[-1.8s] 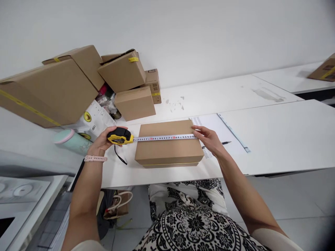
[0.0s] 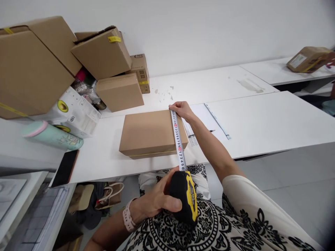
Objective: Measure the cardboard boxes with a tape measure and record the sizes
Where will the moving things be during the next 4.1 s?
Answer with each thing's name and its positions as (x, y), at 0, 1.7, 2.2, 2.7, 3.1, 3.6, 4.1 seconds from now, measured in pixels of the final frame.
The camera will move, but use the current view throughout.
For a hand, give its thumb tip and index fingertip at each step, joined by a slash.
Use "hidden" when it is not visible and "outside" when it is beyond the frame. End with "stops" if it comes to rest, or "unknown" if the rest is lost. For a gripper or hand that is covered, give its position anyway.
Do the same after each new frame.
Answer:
brown cardboard box with yellow tape: (152, 134) (153, 138) (154, 125) (158, 113) stops
yellow and black tape measure: (183, 197) hidden (154, 191) (160, 185) (163, 191) (163, 191) (159, 184)
right hand: (167, 106)/(172, 110) (189, 136)/(185, 125) (183, 111)/(184, 102) (173, 97)/(171, 101) (168, 103)/(171, 105) (169, 101)/(171, 104) (178, 154)/(170, 150)

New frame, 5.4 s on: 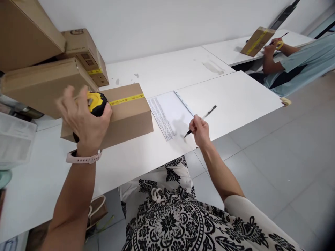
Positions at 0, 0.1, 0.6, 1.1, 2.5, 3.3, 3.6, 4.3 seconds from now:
black and clear pen: (200, 121) (195, 128) (189, 128) (190, 129) (187, 128) stops
left hand: (112, 111)/(94, 91) (133, 125)/(124, 110) (177, 158)/(180, 144) (176, 155)/(178, 143) stops
right hand: (193, 115)/(189, 123) (195, 117)/(186, 126) (178, 129)/(178, 128) (175, 131)/(178, 134) stops

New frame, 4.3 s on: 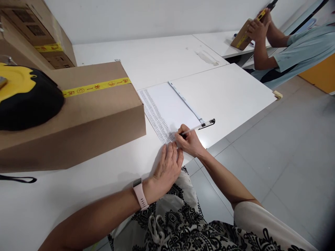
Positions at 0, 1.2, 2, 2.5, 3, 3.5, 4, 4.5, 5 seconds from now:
yellow and black tape measure: (24, 96) (24, 96) (24, 96) (24, 96) (24, 96) (6, 135) (128, 217) (74, 196) hidden
right hand: (175, 134)/(180, 137) (176, 134)/(181, 137) (177, 134)/(182, 136) (185, 119)/(182, 119) (192, 118)/(184, 108) (200, 117)/(193, 111) (162, 199)/(158, 186) (145, 206)/(154, 185) (161, 103)/(164, 106)

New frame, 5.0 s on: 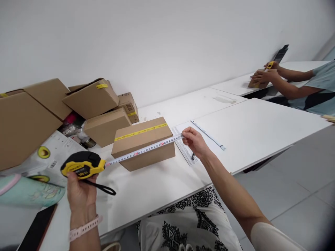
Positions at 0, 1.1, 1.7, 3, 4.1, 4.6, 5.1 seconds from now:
brown cardboard box with yellow tape: (144, 144) (137, 141) (143, 148) (152, 154) stops
yellow and black tape measure: (83, 166) (112, 164) (96, 165) (83, 164) hidden (160, 206) (193, 209)
left hand: (72, 170)/(77, 159) (109, 169)/(107, 161) (87, 164)/(91, 162) (79, 161)/(81, 160) unknown
right hand: (182, 133)/(185, 134) (168, 149)/(167, 146) (182, 136)/(180, 138) (170, 137)/(165, 134) (180, 116)/(171, 118) (159, 118)/(157, 122) (157, 125)/(156, 128)

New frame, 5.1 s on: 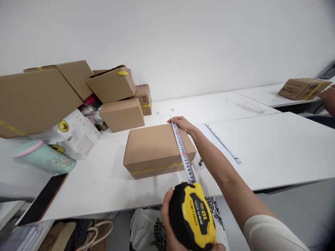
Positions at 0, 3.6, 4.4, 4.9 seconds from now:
yellow and black tape measure: (192, 216) (167, 183) (189, 203) (193, 205)
left hand: (223, 246)/(166, 192) (186, 213)/(159, 158) (217, 240)/(179, 177) (225, 243)/(183, 180)
right hand: (169, 121)/(168, 124) (201, 130)/(197, 131) (175, 113)/(179, 117) (174, 113)/(178, 117)

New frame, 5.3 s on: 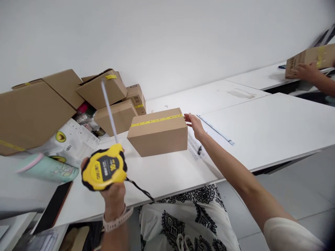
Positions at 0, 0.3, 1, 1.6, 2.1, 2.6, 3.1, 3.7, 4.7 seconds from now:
brown cardboard box with yellow tape: (158, 132) (157, 134) (150, 146) (147, 142) stops
yellow and black tape measure: (104, 168) (112, 148) (101, 139) (128, 138) (117, 138) (112, 139) (128, 135) stops
black and clear pen: (200, 149) (200, 149) (200, 149) (200, 149) (200, 149) (200, 149) (200, 149) (200, 146) (220, 142)
left hand: (119, 179)/(93, 159) (108, 154)/(110, 141) (103, 140)/(94, 134) (126, 143)/(124, 130) (112, 144)/(117, 127) (114, 141)/(111, 129) (131, 136)/(126, 124) (210, 187)/(216, 177) (217, 176)/(217, 161)
right hand: (189, 112)/(184, 115) (182, 122)/(176, 124) (171, 113)/(177, 131) (177, 113)/(174, 112) (185, 102)/(179, 101) (177, 112)/(172, 111) (171, 119)/(166, 115) (200, 142)/(199, 140) (201, 143)/(204, 147)

